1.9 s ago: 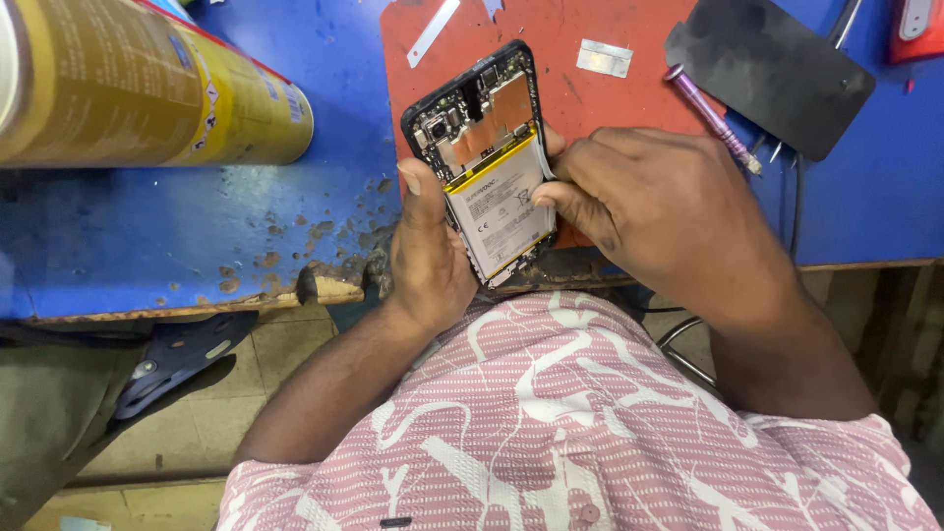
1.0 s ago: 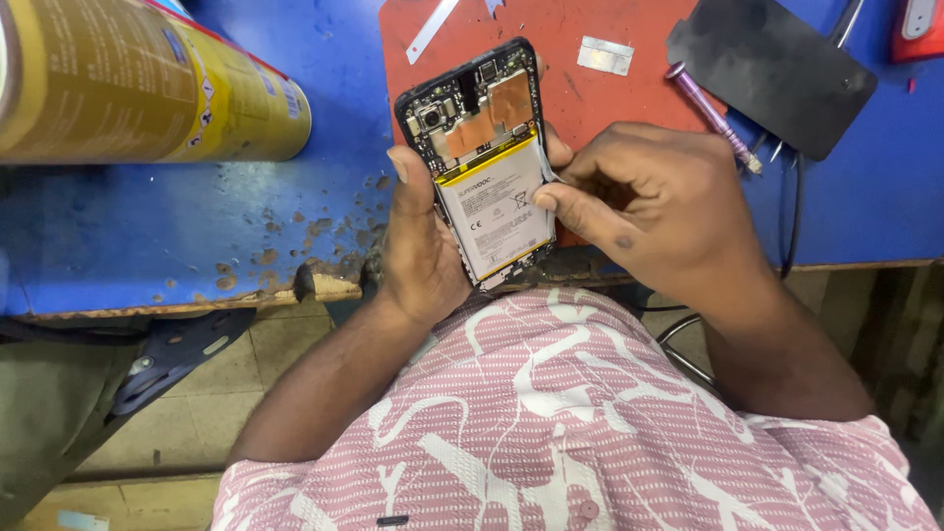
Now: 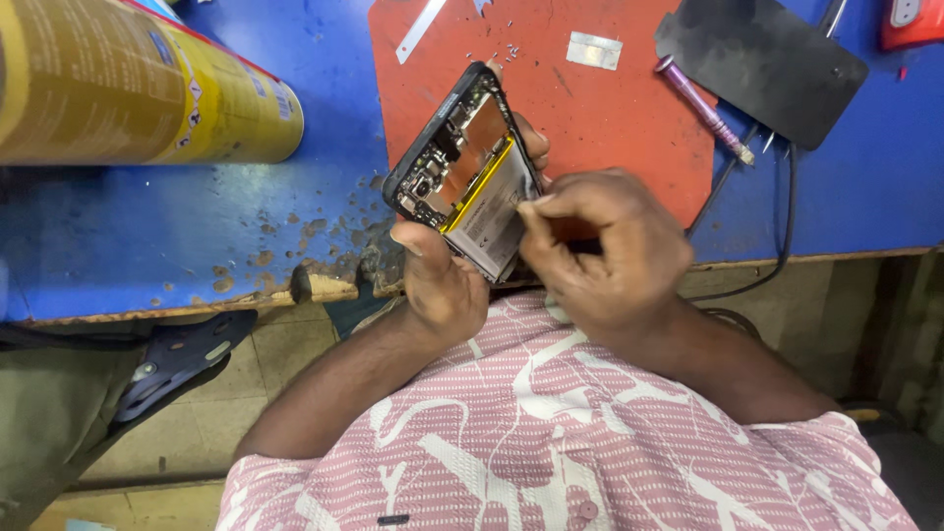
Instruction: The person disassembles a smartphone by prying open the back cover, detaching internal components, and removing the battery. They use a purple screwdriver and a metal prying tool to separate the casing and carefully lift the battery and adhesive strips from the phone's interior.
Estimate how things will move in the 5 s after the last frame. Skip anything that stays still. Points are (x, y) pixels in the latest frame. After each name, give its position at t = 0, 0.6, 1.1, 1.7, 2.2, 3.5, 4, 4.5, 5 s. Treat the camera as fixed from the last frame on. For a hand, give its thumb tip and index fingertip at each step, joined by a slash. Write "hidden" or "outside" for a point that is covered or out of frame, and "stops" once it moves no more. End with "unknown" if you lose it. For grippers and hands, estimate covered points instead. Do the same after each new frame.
opened black smartphone: (465, 173) (439, 159) (442, 156) (445, 160) (478, 165) (491, 177) (481, 168) stops
white battery with yellow edges: (493, 211) (469, 199) (472, 197) (474, 199) (497, 206) (502, 220) (498, 212) stops
left hand: (391, 243)/(505, 139) (437, 197)/(477, 117) (497, 186)/(463, 88) (504, 185)/(472, 99) (395, 184)/(526, 153) (414, 174)/(516, 148) (393, 167)/(527, 156) (379, 150)/(523, 150) (358, 136)/(511, 105)
right hand: (531, 200)/(567, 185) (530, 213)/(562, 204) (558, 183)/(573, 167) (538, 172)/(550, 160) (541, 200)/(578, 192) (543, 214)/(577, 217) (541, 201)/(581, 188) (559, 184)/(569, 187) (565, 190)/(562, 189)

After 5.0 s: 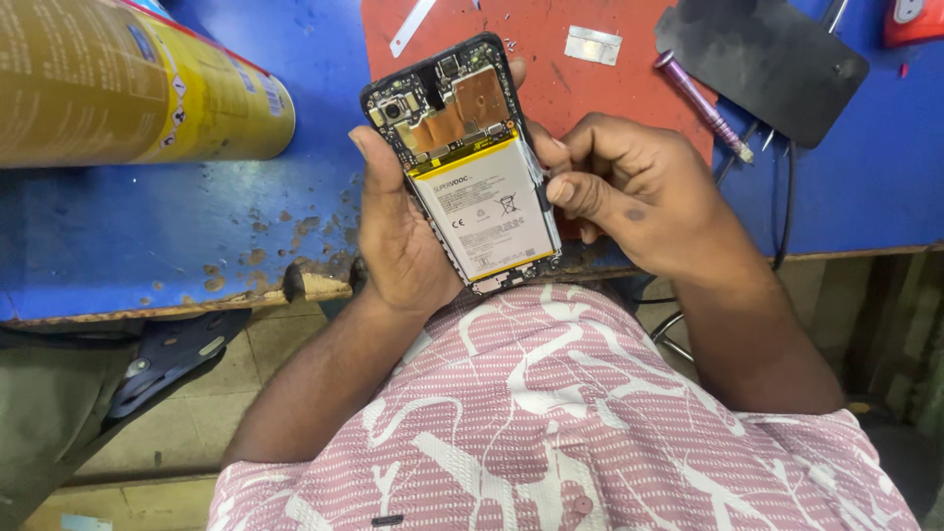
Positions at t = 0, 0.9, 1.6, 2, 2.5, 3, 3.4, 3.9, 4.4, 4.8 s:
opened black smartphone: (463, 162) (454, 153) (454, 158) (459, 161) (475, 158) (481, 155) (481, 166) (471, 154) stops
left hand: (342, 131)/(500, 96) (336, 159)/(477, 86) (334, 165)/(486, 90) (339, 161)/(497, 82) (377, 174)/(502, 118) (390, 116)/(520, 109) (381, 113)/(528, 106) (363, 130)/(515, 72) (375, 160)/(521, 105) (345, 150)/(527, 127)
right hand: (557, 183)/(555, 182) (557, 176)/(553, 158) (556, 187)/(544, 183) (557, 172)/(554, 171) (534, 212)/(578, 183) (529, 199)/(564, 204) (529, 211)/(571, 218) (570, 149)/(570, 135) (548, 139)/(567, 145) (551, 142)/(569, 130)

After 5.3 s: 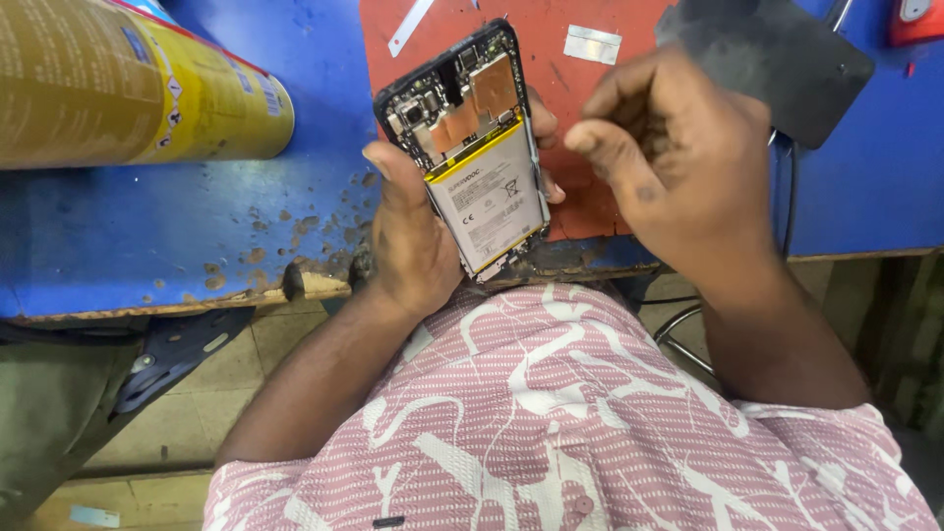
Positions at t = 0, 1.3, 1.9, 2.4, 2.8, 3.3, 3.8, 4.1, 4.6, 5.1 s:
opened black smartphone: (468, 152) (490, 178) (494, 174) (495, 177) (492, 167) (449, 125) (448, 116) (448, 120) stops
white battery with yellow edges: (487, 196) (495, 225) (498, 219) (496, 220) (492, 243) (443, 253) (517, 202) stops
translucent adhesive film: hidden hidden hidden hidden hidden (478, 170) (480, 146) stops
left hand: (360, 159)/(516, 126) (378, 129)/(536, 152) (390, 123)/(537, 145) (393, 105)/(542, 131) (397, 114)/(534, 122) (342, 172)/(491, 71) (385, 203)/(474, 61) (390, 216)/(469, 59) (396, 231)/(462, 62) (389, 243)/(468, 64)
right hand: (565, 136)/(599, 124) (549, 232)/(576, 239) (540, 227)/(574, 231) (549, 231)/(574, 235) (534, 271)/(560, 270) (458, 361)/(504, 292) (523, 215)/(524, 177) (500, 212)/(510, 176) (508, 208)/(528, 183) (502, 209)/(528, 187)

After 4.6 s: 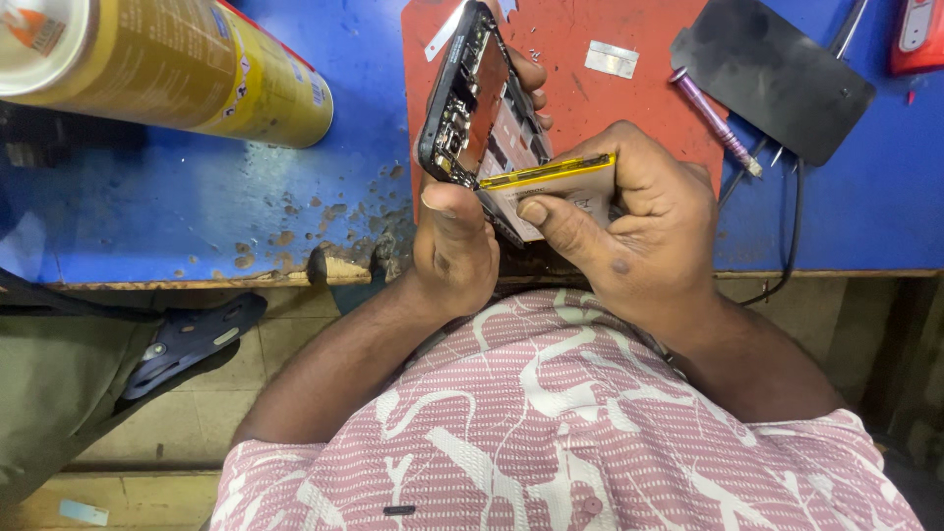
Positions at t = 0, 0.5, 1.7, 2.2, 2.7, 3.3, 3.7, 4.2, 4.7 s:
opened black smartphone: (485, 125) (485, 125) (501, 131) (498, 132) (469, 139) (473, 143) (492, 155) (502, 165) (505, 181)
white battery with yellow edges: (550, 198) (546, 199) (555, 205) (553, 202) (749, 115) (674, 162) (669, 154) stops
purple screwdriver: (717, 122) (717, 122) (717, 122) (717, 122) (740, 101) (766, 76) (783, 61) (868, 47) (868, 47)
translucent adhesive film: (515, 148) (517, 146) (527, 143) (523, 143) (501, 180) (493, 185) (508, 195) (515, 203) (515, 220)
left hand: (436, 216)/(500, 71) (429, 227)/(505, 74) (444, 223)/(496, 46) (460, 230)/(490, 58) (347, 166)/(474, 40) (357, 108)/(504, 53) (398, 139)/(528, 107) (409, 131)/(551, 130) (409, 136)/(553, 145)
right hand: (534, 208)/(554, 186) (529, 208)/(555, 190) (509, 215)/(554, 202) (518, 214)/(556, 204) (726, 99)/(788, 103) (631, 138)/(678, 89) (565, 166)/(599, 119) (550, 152)/(580, 145) (536, 167)/(572, 176)

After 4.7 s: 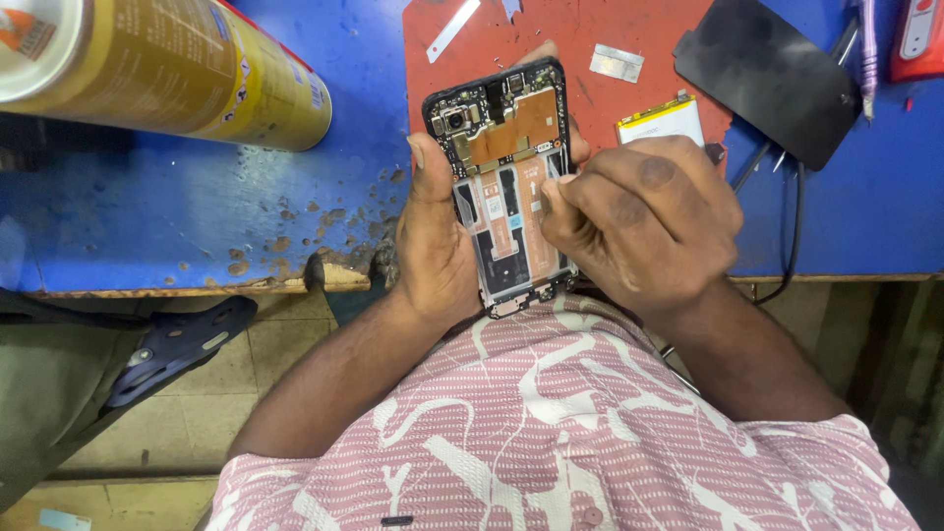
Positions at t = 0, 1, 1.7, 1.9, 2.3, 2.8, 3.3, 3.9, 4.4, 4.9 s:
opened black smartphone: (503, 186) (483, 158) (493, 169) (492, 175) (496, 168) (496, 161) (514, 141) (503, 166) (503, 151) (488, 145)
translucent adhesive film: (513, 226) (500, 199) (525, 197) (530, 188) (529, 180) (516, 163) (516, 156) (499, 181) (496, 196) (499, 170)
left hand: (405, 140)/(550, 149) (386, 120)/(529, 120) (405, 140)/(512, 130) (400, 138)/(533, 133) (403, 130)/(536, 123) (416, 129)/(544, 128) (431, 94)/(548, 102) (411, 93)/(537, 114) (418, 106)/(535, 116) (395, 94)/(518, 91)
right hand: (534, 172)/(572, 181) (568, 180)/(580, 156) (542, 191)/(575, 184) (526, 200)/(566, 192) (540, 185)/(561, 164) (532, 167)/(549, 150) (527, 161)/(552, 164) (509, 200)/(537, 207) (498, 229)/(529, 225) (532, 182)/(544, 168)

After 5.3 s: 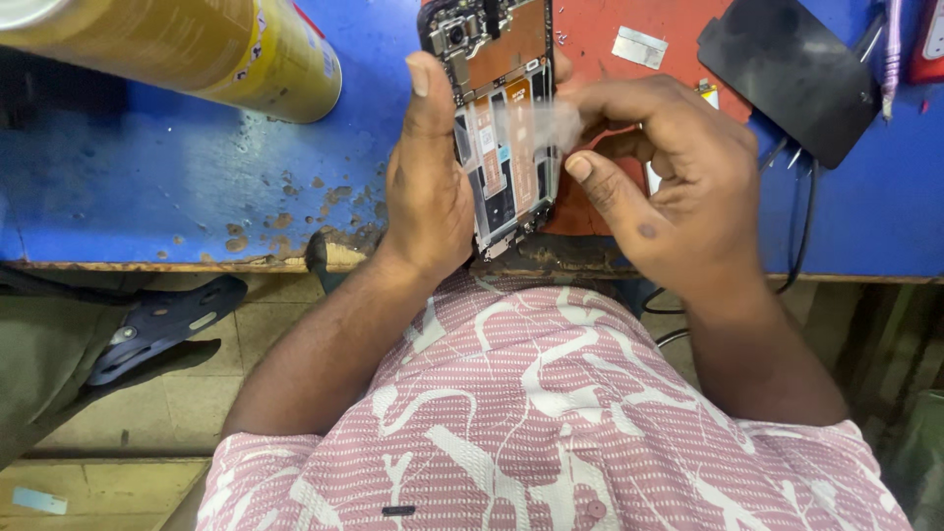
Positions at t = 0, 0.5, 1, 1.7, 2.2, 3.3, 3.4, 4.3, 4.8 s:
opened black smartphone: (497, 115) (482, 113) (469, 126) (465, 120) (468, 119) (482, 119) (482, 119) (467, 115) (453, 111)
translucent adhesive film: (528, 127) (514, 152) (516, 167) (506, 166) (487, 176) (484, 177) (486, 180) (495, 188) (500, 173)
left hand: (404, 54)/(549, 63) (392, 108)/(520, 92) (354, 82)/(508, 67) (363, 122)/(495, 72) (366, 115)/(502, 75) (388, 94)/(514, 72) (389, 97)/(515, 75) (400, 156)/(498, 65) (382, 163)/(482, 50)
right hand: (566, 155)/(577, 104) (551, 169)/(576, 176) (539, 212)/(557, 208) (534, 223)/(562, 216) (511, 243)/(535, 244) (484, 194)/(516, 193) (490, 216)/(524, 208) (497, 197)/(528, 204) (511, 190)/(520, 183)

